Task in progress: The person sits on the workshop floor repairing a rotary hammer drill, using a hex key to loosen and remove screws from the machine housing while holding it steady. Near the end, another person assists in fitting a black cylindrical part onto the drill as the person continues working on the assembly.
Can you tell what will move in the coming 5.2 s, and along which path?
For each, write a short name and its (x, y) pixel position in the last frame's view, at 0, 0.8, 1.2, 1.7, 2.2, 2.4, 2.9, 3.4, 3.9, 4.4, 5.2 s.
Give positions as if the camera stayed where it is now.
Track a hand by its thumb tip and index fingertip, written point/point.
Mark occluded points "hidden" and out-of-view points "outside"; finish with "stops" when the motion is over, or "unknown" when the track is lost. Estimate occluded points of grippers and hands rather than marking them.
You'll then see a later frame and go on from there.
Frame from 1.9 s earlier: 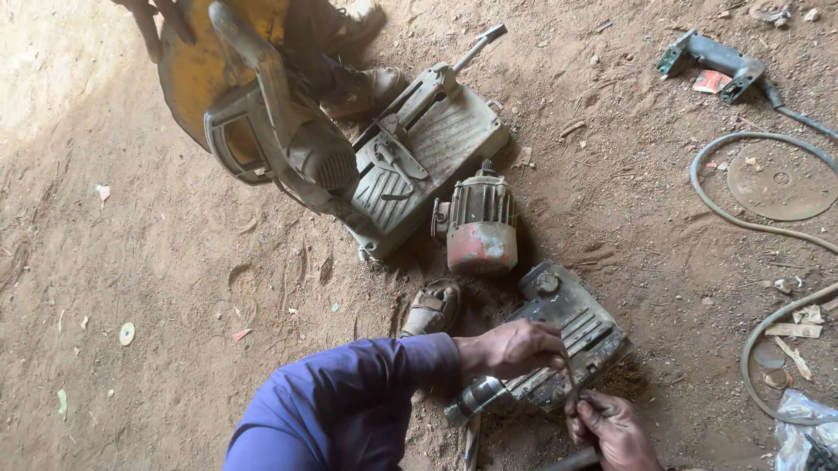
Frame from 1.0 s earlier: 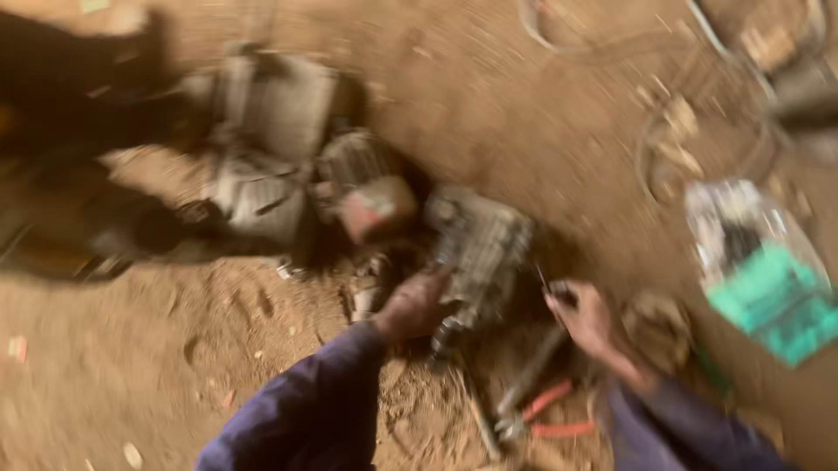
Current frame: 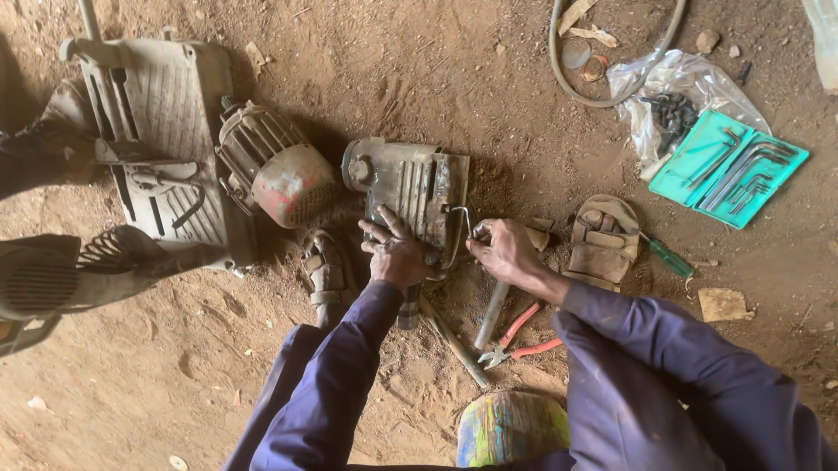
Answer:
rotary hammer drill body: (411, 204) (408, 199) (408, 197) (403, 199) (403, 197) (401, 197) (410, 187) (411, 193) (408, 195) (411, 194) (405, 197)
L-shaped metal hex key: (466, 217) (466, 215) (465, 213) (473, 209) hidden hidden hidden hidden (473, 175) (469, 202) (468, 196)
left hand: (446, 277)/(408, 222) (450, 272)/(388, 199) (452, 274)/(383, 205) (450, 266)/(388, 194) (455, 263)/(393, 192) (455, 263)/(392, 191) (455, 256)/(395, 186) (452, 258)/(389, 188) stops
right hand: (471, 245)/(476, 246) (470, 242)/(479, 243) (462, 234)/(468, 241) (460, 226)/(468, 219) (485, 175)/(483, 176) (477, 150)/(480, 151) (469, 186)/(470, 183) (479, 204)/(481, 194) (477, 146)/(476, 145) (459, 230)/(466, 215) (463, 179)/(469, 180)

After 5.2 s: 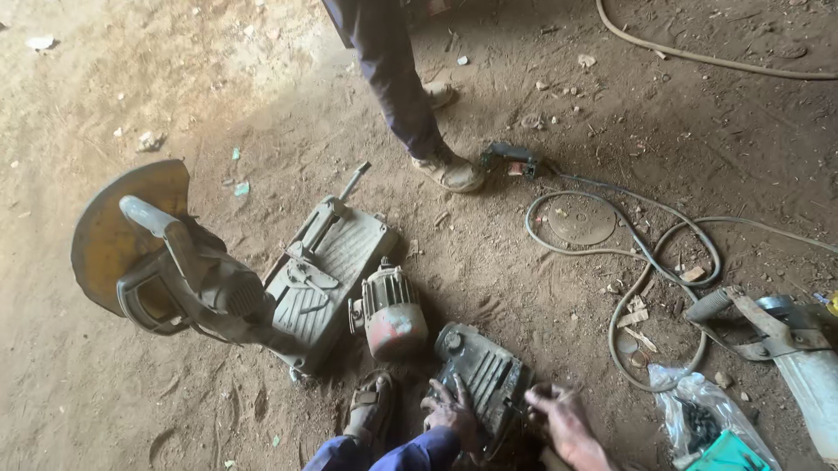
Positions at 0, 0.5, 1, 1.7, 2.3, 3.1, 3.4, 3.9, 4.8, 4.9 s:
L-shaped metal hex key: (524, 408) hidden hidden (532, 396) (531, 407) (526, 414) hidden hidden (513, 420) (515, 427)
right hand: (525, 392)/(529, 396) (521, 421)/(522, 416) (514, 409)/(519, 407) (541, 387)/(536, 377) (536, 411)/(537, 396) (537, 428)/(530, 398) (522, 452)/(520, 420) (511, 456)/(504, 426) (521, 433)/(513, 418) (518, 436)/(509, 425)

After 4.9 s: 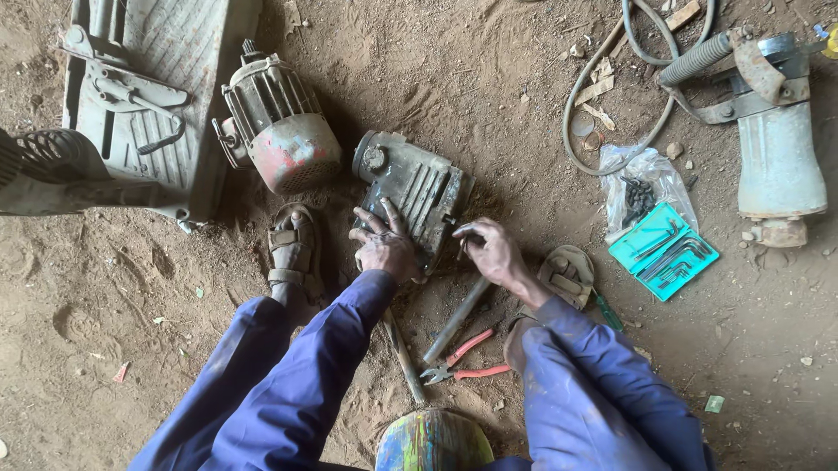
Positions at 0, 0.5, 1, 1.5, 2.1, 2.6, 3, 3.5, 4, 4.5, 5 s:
rotary hammer drill body: (414, 195) (413, 195) (412, 194) (413, 193) (406, 190) (402, 192) (391, 238) stops
L-shaped metal hex key: (460, 233) (458, 252) hidden hidden hidden hidden hidden hidden hidden hidden hidden
black housing screw: (449, 220) (451, 221) (449, 221) (450, 221) (461, 215) (486, 221) hidden hidden hidden hidden hidden
left hand: (426, 282)/(379, 197) (426, 281)/(379, 198) (426, 282)/(378, 198) (425, 280)/(379, 201) (426, 275)/(388, 191) (427, 274)/(391, 191) (202, 177)/(138, 187) (392, 411)/(404, 340) (420, 436)/(447, 370) (373, 468)/(401, 400) (383, 240)/(387, 227)
right hand: (463, 241)/(453, 233) (459, 225)/(458, 219) (474, 224)/(467, 224) (452, 223)/(458, 216) (459, 219)/(469, 208) (487, 225)/(495, 217) (557, 237)/(568, 228) (713, 299)/(729, 274) (575, 354)/(586, 331) (677, 357)/(687, 340) (663, 383)/(673, 363)

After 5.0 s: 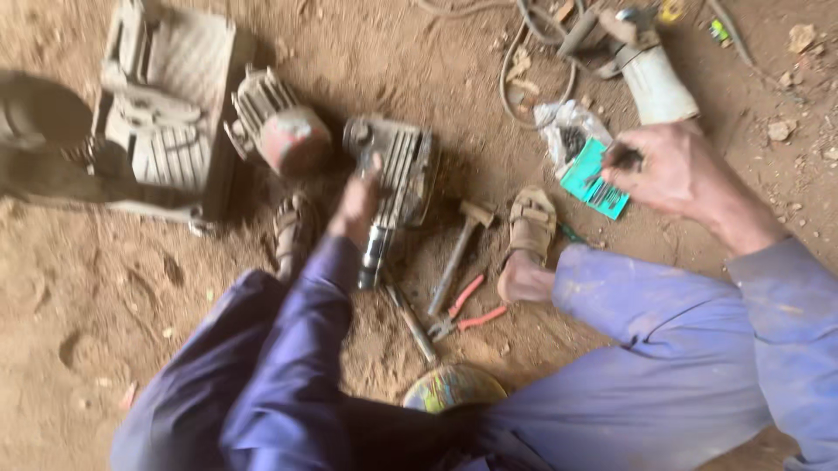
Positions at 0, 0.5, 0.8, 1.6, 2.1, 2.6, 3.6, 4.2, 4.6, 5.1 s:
left hand: (386, 158)/(386, 167) (435, 178)/(420, 183) (427, 259)/(420, 220) (371, 308)/(377, 246) (365, 286)/(366, 232) (377, 283)/(372, 227) (365, 282)/(354, 253) (346, 260)/(342, 224) (353, 229)/(342, 183) (412, 215)/(376, 161)
right hand: (607, 174)/(611, 163) (587, 161)/(590, 145) (585, 162)/(588, 151) (631, 167)/(634, 159) (638, 135)/(647, 123) (636, 158)/(623, 151) (616, 162)/(610, 145) (609, 164)/(603, 150) (576, 147)/(570, 129) (549, 166)/(549, 155)

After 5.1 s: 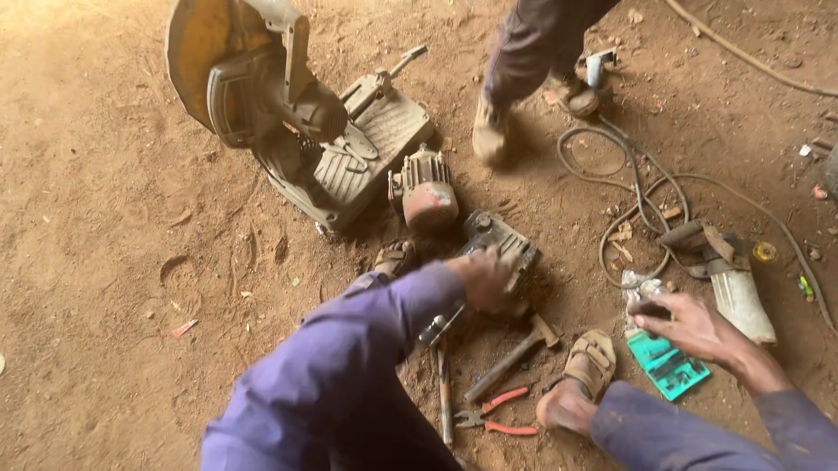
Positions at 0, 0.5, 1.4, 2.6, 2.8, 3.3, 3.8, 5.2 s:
left hand: (521, 303)/(506, 252) (494, 314)/(483, 292) (443, 305)/(440, 290) (442, 277)/(445, 241) (449, 274)/(453, 238) (471, 292)/(481, 263) (465, 282)/(475, 247) (476, 288)/(487, 255)
right hand: (638, 323)/(638, 315) (625, 325)/(633, 311) (655, 342)/(658, 333) (668, 343)/(662, 333) (675, 330)/(669, 328) (654, 272)/(649, 270) (575, 241)/(571, 243) (561, 235)/(557, 239)

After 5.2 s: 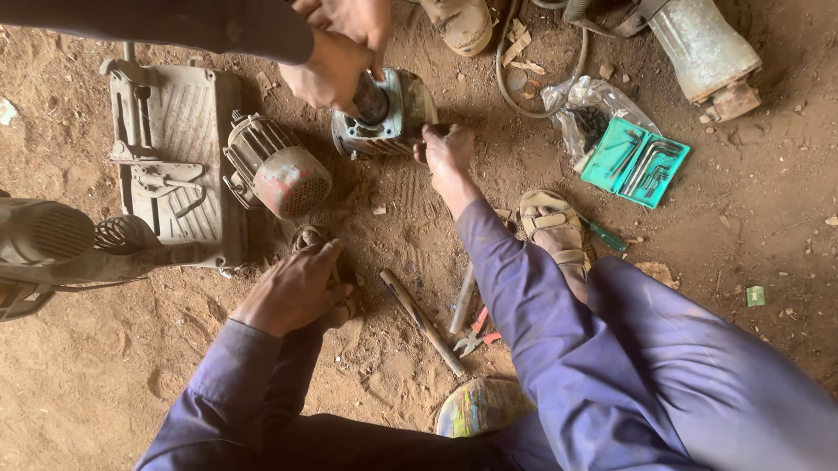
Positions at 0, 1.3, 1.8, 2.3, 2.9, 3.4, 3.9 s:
rotary hammer drill body: (382, 118) (397, 120) (397, 120) (398, 120) (396, 114) (423, 117) (383, 97)
left hand: (351, 289)/(342, 240) (379, 147)/(341, 104) (361, 149)/(336, 102) (357, 150)/(342, 100) (380, 146)/(337, 81) (351, 142)/(353, 137) (273, 192)/(268, 172)
right hand: (428, 125)/(430, 131) (436, 158)/(435, 154) (447, 158)/(442, 161) (450, 156)/(447, 159) (448, 151)/(440, 154) (447, 151)/(437, 153) (429, 142)/(436, 154)

